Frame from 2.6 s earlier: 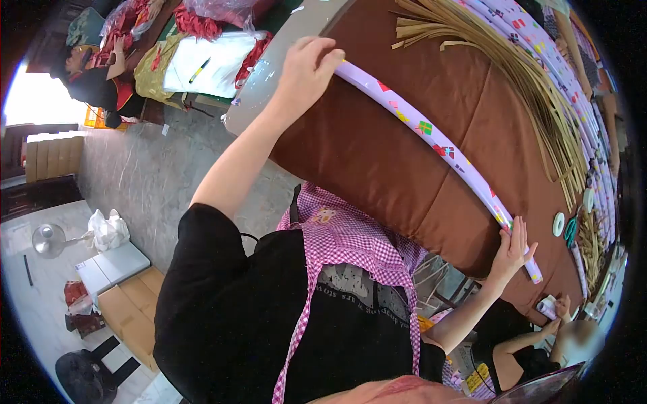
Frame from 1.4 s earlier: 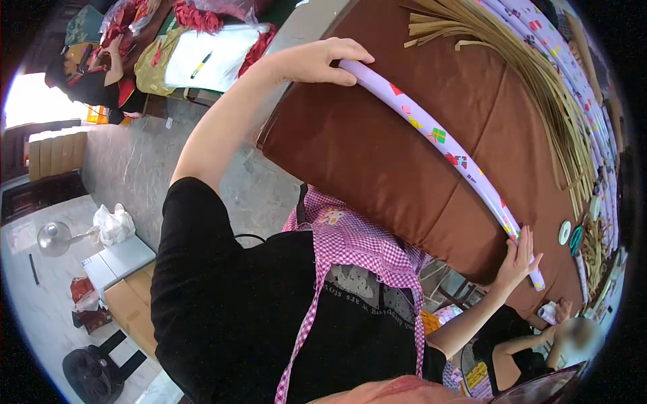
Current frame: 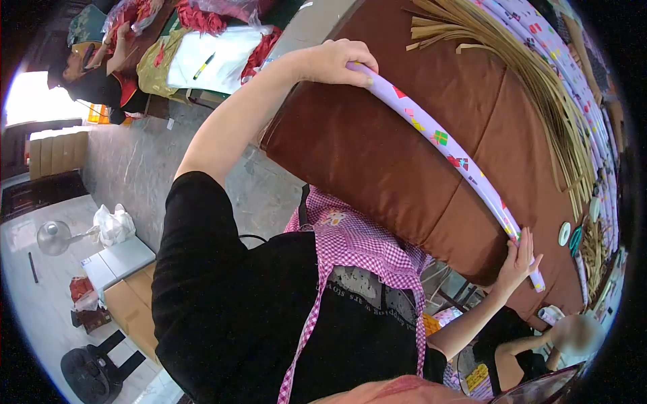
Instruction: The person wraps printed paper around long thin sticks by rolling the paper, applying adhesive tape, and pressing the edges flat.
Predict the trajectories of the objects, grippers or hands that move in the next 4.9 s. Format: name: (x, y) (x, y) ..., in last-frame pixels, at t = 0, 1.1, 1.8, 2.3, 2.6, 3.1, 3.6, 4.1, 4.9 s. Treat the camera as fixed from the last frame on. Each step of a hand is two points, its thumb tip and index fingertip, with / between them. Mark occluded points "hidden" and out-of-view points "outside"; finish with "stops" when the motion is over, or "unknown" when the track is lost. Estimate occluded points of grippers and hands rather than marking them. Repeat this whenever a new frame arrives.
lilac printed paper roll: (466, 168) (470, 172) (468, 171) (453, 154) (452, 152) (449, 150) (447, 148) (475, 174) (473, 177)
left hand: (363, 86)/(374, 75) (350, 68)/(370, 63) (355, 74)/(372, 71) (354, 75)/(369, 71) (356, 77)/(372, 76) (354, 75)/(368, 73) (354, 75)/(369, 72) (353, 76)/(368, 74) (358, 80)/(367, 73)
right hand: (513, 242)/(525, 228) (518, 245)/(525, 229) (425, 150)/(437, 118) (389, 112)/(385, 93) (391, 113)/(384, 98) (387, 116)/(379, 101) (384, 110)/(365, 93) (375, 125)/(385, 89) (445, 174)/(457, 155)

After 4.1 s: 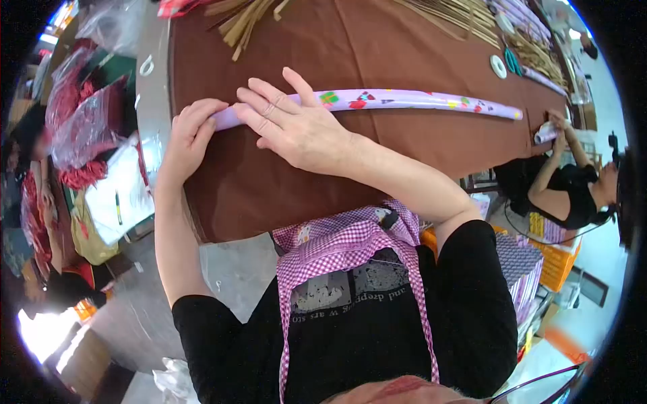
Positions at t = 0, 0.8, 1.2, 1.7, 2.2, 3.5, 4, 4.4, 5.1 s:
lilac printed paper roll: (379, 99) (379, 103) (380, 101) (381, 100) (398, 102) (394, 102) (410, 104) (426, 105) (433, 109)
left hand: (213, 121)/(223, 109) (220, 121)/(222, 108) (222, 117)/(223, 105) (211, 117)/(216, 106) (212, 119)/(216, 110) (209, 120)/(213, 107) (205, 120)/(210, 108) (208, 121)/(211, 109) (205, 125)/(206, 112)
right hand: (263, 144)/(240, 111) (353, 124)/(348, 100) (359, 114)/(348, 107) (324, 135)/(329, 83) (348, 143)/(364, 94) (440, 116)/(443, 101) (442, 116)/(445, 108) (449, 129)/(469, 104) (497, 136)/(512, 125)

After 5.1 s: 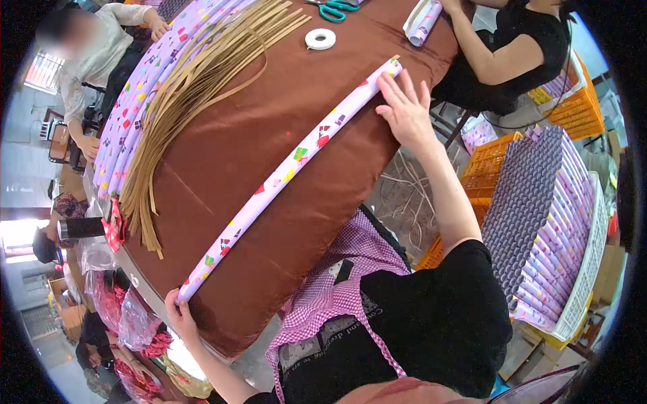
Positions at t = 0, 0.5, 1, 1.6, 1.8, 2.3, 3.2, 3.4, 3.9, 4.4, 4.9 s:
lilac printed paper roll: (283, 174) (273, 185) (253, 207) (251, 213) (257, 208) (267, 189) (267, 135) (266, 136) (250, 124) (291, 50) outside
left hand: (182, 300)/(178, 293) (182, 301)/(177, 293) (183, 301)/(177, 292) (193, 304)/(180, 294) (193, 308)/(180, 295) (207, 326)/(195, 318) (223, 303)/(210, 297) (223, 304)/(213, 297) (212, 300)/(202, 294) (220, 208)/(209, 203) (310, 38)/(322, 36)
right hand: (378, 107)/(381, 78) (391, 85)/(396, 58) (341, 117)/(330, 84) (298, 169)/(278, 157) (297, 165)/(276, 156) (285, 191)/(266, 180) (300, 102)/(268, 94) (300, 103)/(267, 97) (284, 86)/(238, 62) (307, 40)/(290, 22) (306, 42)/(304, 28)

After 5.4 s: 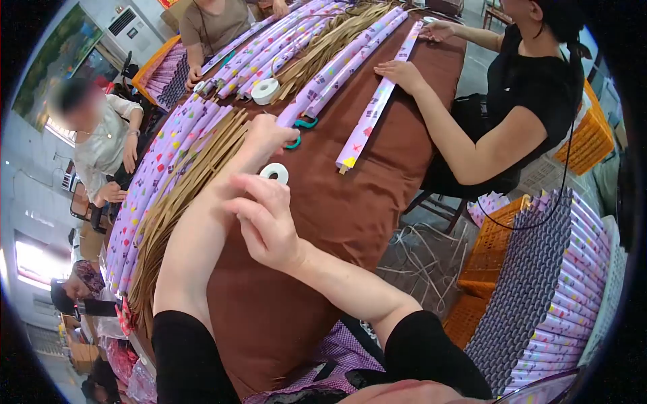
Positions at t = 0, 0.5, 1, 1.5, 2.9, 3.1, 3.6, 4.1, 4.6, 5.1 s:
lilac printed paper roll: hidden hidden hidden hidden hidden hidden hidden hidden (572, 329) (544, 350)
left hand: (297, 134)/(286, 138) (306, 113)/(290, 115) (311, 97)/(304, 96) (287, 134)/(284, 126) outside (181, 395)/(178, 389) (187, 375)/(187, 373) (223, 368)/(220, 364) (214, 383)/(211, 376) outside
right hand: (245, 212)/(232, 206) (236, 225)/(223, 216) (233, 229)/(220, 214) (239, 214)/(221, 209) unknown

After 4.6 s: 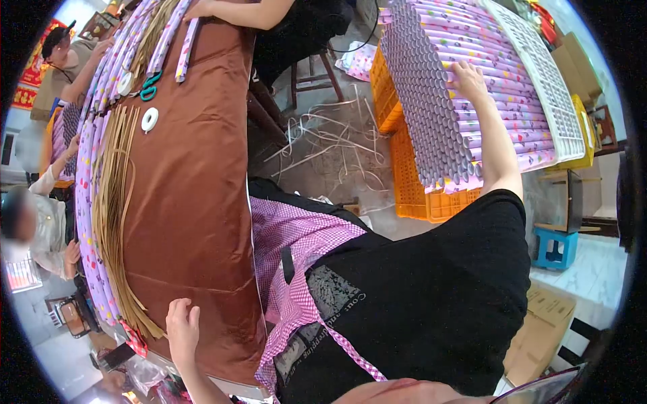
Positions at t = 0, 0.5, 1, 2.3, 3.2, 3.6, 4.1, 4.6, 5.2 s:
lilac printed paper roll: (490, 72) (455, 79) (398, 66) hidden (165, 301) (169, 269) (176, 274) (182, 272) (179, 265)
left hand: (194, 309)/(188, 303) (255, 387)/(245, 374) outside unknown
right hand: (450, 83)/(451, 69) (407, 82)/(402, 65) (320, 68)/(306, 48) unknown

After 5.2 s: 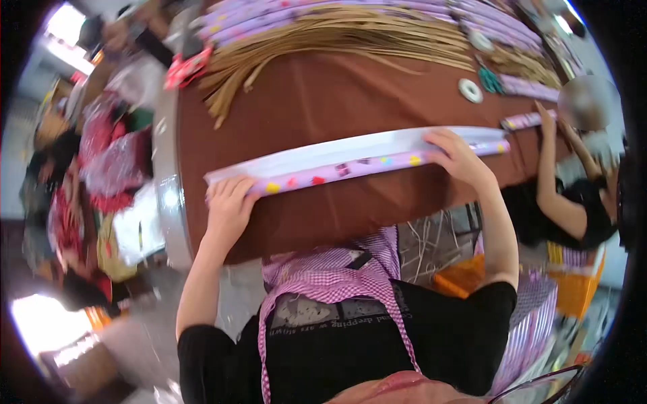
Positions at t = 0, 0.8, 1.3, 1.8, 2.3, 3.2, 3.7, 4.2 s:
lilac printed paper roll: (359, 162) (382, 155) (381, 155) (365, 158) (359, 150) (346, 152) stops
white tape roll: (469, 90) (469, 90) (472, 86) (284, 156) (227, 161) (236, 163) (236, 173) (235, 168)
left hand: (253, 196)/(253, 182) (255, 193)/(254, 178) (256, 194)/(255, 178) (250, 200)/(249, 186) (257, 199)/(254, 185) (255, 201)/(250, 181) (232, 210)/(228, 190) (232, 207)/(225, 191)
right hand: (433, 157)/(427, 140) (470, 109)/(464, 102) (470, 94)/(471, 84) (302, 161)/(285, 158) (231, 145)/(224, 162) (243, 161)/(226, 163) (243, 168)/(232, 177) (242, 160)/(232, 170)

